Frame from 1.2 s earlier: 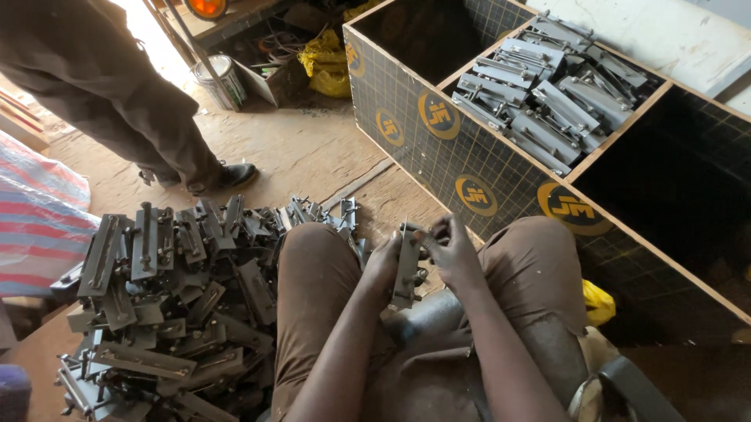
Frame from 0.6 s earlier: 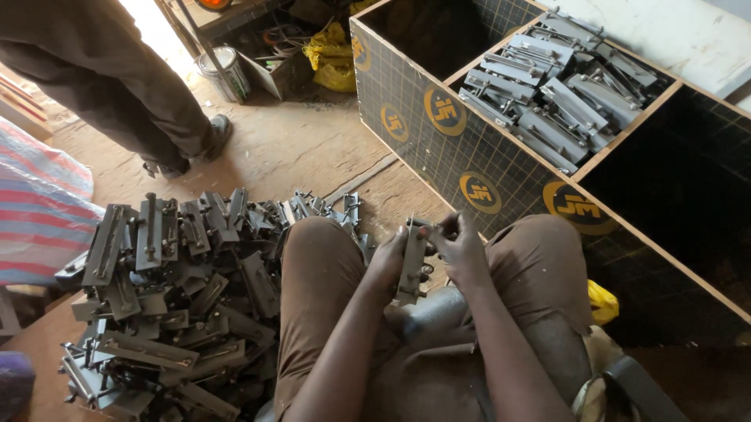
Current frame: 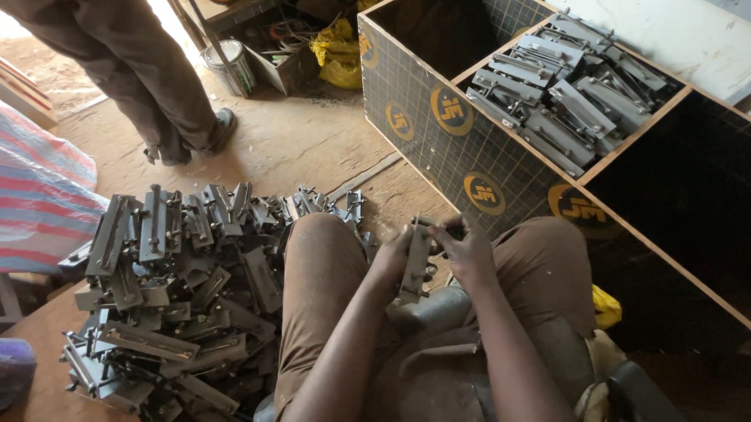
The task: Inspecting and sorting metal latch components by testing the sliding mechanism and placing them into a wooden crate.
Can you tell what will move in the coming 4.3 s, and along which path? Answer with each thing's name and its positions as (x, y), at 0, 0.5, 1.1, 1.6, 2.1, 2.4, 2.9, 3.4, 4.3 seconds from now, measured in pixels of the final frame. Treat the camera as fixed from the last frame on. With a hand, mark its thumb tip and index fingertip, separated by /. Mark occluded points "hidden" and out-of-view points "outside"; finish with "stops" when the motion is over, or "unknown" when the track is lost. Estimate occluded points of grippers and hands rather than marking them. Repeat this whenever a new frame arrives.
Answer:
gray metal latch with bolts: (415, 260) (414, 259) (416, 260) (416, 262) (415, 258) (413, 258) (414, 259) (413, 255) outside
left hand: (410, 224)/(425, 232) (409, 222)/(423, 231) (410, 223)/(422, 230) (417, 224)/(429, 232) (412, 222)/(422, 229) (408, 221)/(420, 226) (415, 224)/(423, 231) (412, 221)/(420, 226) (16, 309)/outside
right hand: (432, 230)/(445, 227) (429, 223)/(439, 221) (427, 232)/(447, 214) (434, 234)/(438, 228) (431, 231)/(442, 231) (435, 236)/(438, 231) (426, 224)/(447, 242) (424, 227)/(439, 222) (400, 251)/(402, 251)

